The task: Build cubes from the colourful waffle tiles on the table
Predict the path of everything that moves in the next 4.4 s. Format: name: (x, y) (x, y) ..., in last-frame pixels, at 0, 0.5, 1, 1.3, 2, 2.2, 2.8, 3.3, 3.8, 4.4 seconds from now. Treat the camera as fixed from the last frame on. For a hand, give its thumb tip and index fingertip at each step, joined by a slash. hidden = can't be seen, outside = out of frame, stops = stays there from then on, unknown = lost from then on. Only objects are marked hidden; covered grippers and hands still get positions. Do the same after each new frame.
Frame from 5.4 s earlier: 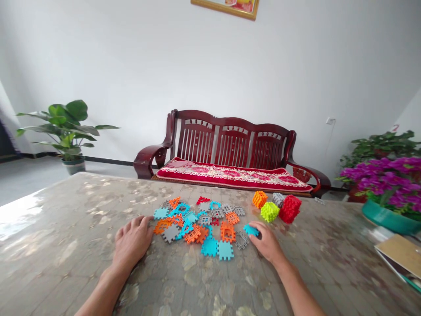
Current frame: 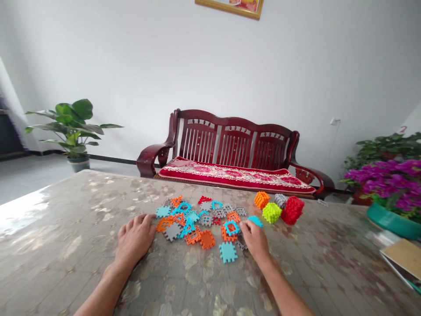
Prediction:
blue waffle tile with square hole: (232, 228) (231, 228) (254, 217) (255, 220) stops
blue waffle tile with arched hole: (216, 206) (216, 206) (216, 206) (216, 206) (216, 206) (216, 206) (217, 205) (218, 205) (233, 218) (228, 214)
right hand: (242, 222)/(240, 228) (229, 233)/(233, 219) (254, 221)/(258, 215) (257, 224)/(260, 217) (251, 225)/(250, 216) (237, 227)/(233, 218) (218, 206)/(216, 201) (220, 204)/(218, 201) (237, 224)/(228, 218) (231, 221)/(226, 219)

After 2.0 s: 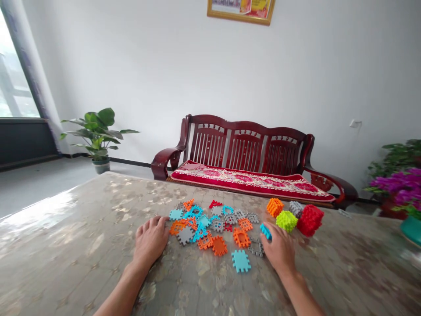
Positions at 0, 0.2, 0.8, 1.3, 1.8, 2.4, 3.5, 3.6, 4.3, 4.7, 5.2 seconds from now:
blue waffle tile with arched hole: (228, 211) (228, 211) (228, 210) (229, 210) (245, 224) (240, 220) (268, 227) stops
right hand: (264, 233)/(263, 223) (249, 234)/(245, 224) (229, 211)/(227, 205) (231, 210)/(229, 206) (249, 231)/(240, 224) (243, 227)/(238, 226) (271, 231)/(270, 220) (271, 232)/(269, 219) (231, 227)/(225, 221) (219, 230)/(209, 220) (229, 225)/(222, 222)

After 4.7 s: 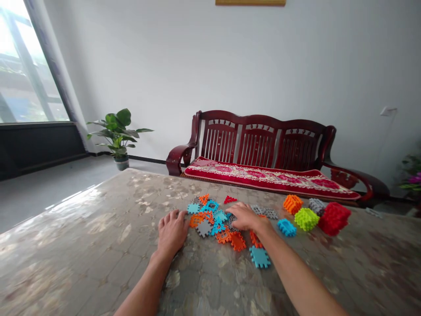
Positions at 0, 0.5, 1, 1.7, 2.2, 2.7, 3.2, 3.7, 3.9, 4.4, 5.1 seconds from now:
blue waffle tile with square hole: (230, 216) (238, 219) (253, 232) (256, 223) (287, 222) (288, 225) (288, 225) (288, 225) (288, 225) (288, 225) hidden
blue waffle tile with round hole: (212, 205) (212, 205) (212, 205) (212, 205) (212, 205) (212, 205) (212, 205) (216, 204) (235, 205) (259, 219) (286, 219)
left hand: (186, 220)/(187, 212) (186, 220)/(187, 213) (186, 220)/(187, 212) (186, 219)/(187, 212) (186, 219)/(186, 212) (186, 219)/(187, 212) (193, 218)/(191, 211) (198, 226)/(197, 213) stops
right hand: (235, 224)/(224, 215) (245, 221)/(238, 218) (260, 241)/(254, 225) (260, 229)/(259, 218) (289, 225)/(295, 216) (263, 224)/(258, 217) (220, 207)/(220, 201) (221, 205)/(219, 200) (244, 206)/(238, 203) (263, 226)/(259, 217) (287, 223)/(294, 213)

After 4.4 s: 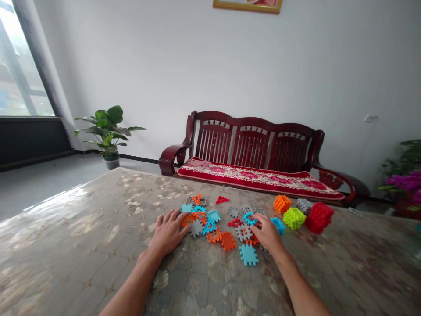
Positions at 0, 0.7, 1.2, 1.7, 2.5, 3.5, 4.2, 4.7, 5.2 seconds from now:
blue waffle tile with round hole: (250, 219) (275, 219) (276, 222) (277, 223) (277, 223) (277, 223) hidden hidden hidden
blue lattice waffle tile: (199, 209) (199, 209) (199, 209) (199, 209) (194, 210) (249, 222) (277, 218) (276, 222) (276, 222)
left hand: (188, 225)/(189, 214) (188, 224)/(189, 214) (188, 224)/(189, 214) (188, 228)/(193, 229) (190, 227)/(196, 219) (191, 226)/(193, 218) (191, 226)/(193, 218) (196, 241)/(198, 229) (189, 237)/(192, 236)
right hand: (253, 226)/(250, 217) (276, 222)/(283, 213) (278, 222)/(284, 215) (226, 216)/(221, 213) (202, 207)/(202, 206) (253, 228)/(250, 214) (277, 221)/(284, 216) (243, 225)/(238, 220) (216, 235)/(212, 227)

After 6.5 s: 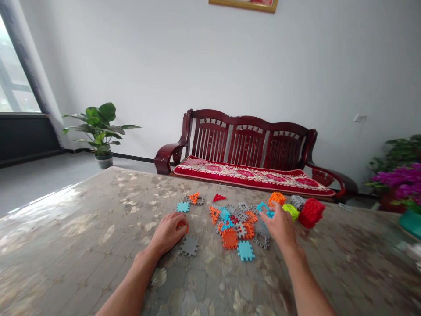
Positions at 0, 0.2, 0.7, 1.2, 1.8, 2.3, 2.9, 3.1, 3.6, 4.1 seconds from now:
blue waffle tile with square hole: (265, 210) (273, 215) (273, 218) stops
blue triangular waffle tile: (227, 224) (227, 224) (227, 224) (227, 224) (227, 224) (227, 224) (209, 232) (209, 237) (212, 236) (275, 209)
grey lattice waffle tile: (240, 230) (240, 230) (240, 230) (240, 230) (229, 233) (226, 231) stops
left hand: (184, 227)/(187, 229) (184, 227)/(187, 229) (188, 231)/(191, 228) (193, 227)/(194, 214) (195, 232)/(200, 224) (188, 229)/(194, 221) (207, 227)/(208, 217) (213, 233)/(211, 214) (214, 231)/(210, 211) (187, 217)/(191, 209)
right hand: (262, 212)/(269, 203) (274, 214)/(282, 208) (238, 221)/(234, 217) (233, 223)/(226, 215) (239, 226)/(232, 223) (250, 220)/(244, 216) (227, 232)/(223, 219) (213, 244)/(209, 229) (217, 238)/(212, 231) (276, 212)/(277, 209)

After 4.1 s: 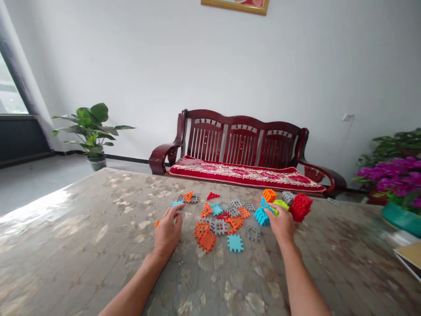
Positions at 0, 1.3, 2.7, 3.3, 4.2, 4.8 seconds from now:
stack of blue waffle tiles: hidden (263, 215) (269, 217) (291, 225) (309, 226) (308, 228)
right hand: (267, 207)/(267, 205) (260, 221)/(277, 206) (267, 221)/(283, 212) (287, 229)/(306, 222) (304, 229)/(325, 225) (315, 237)/(316, 231)

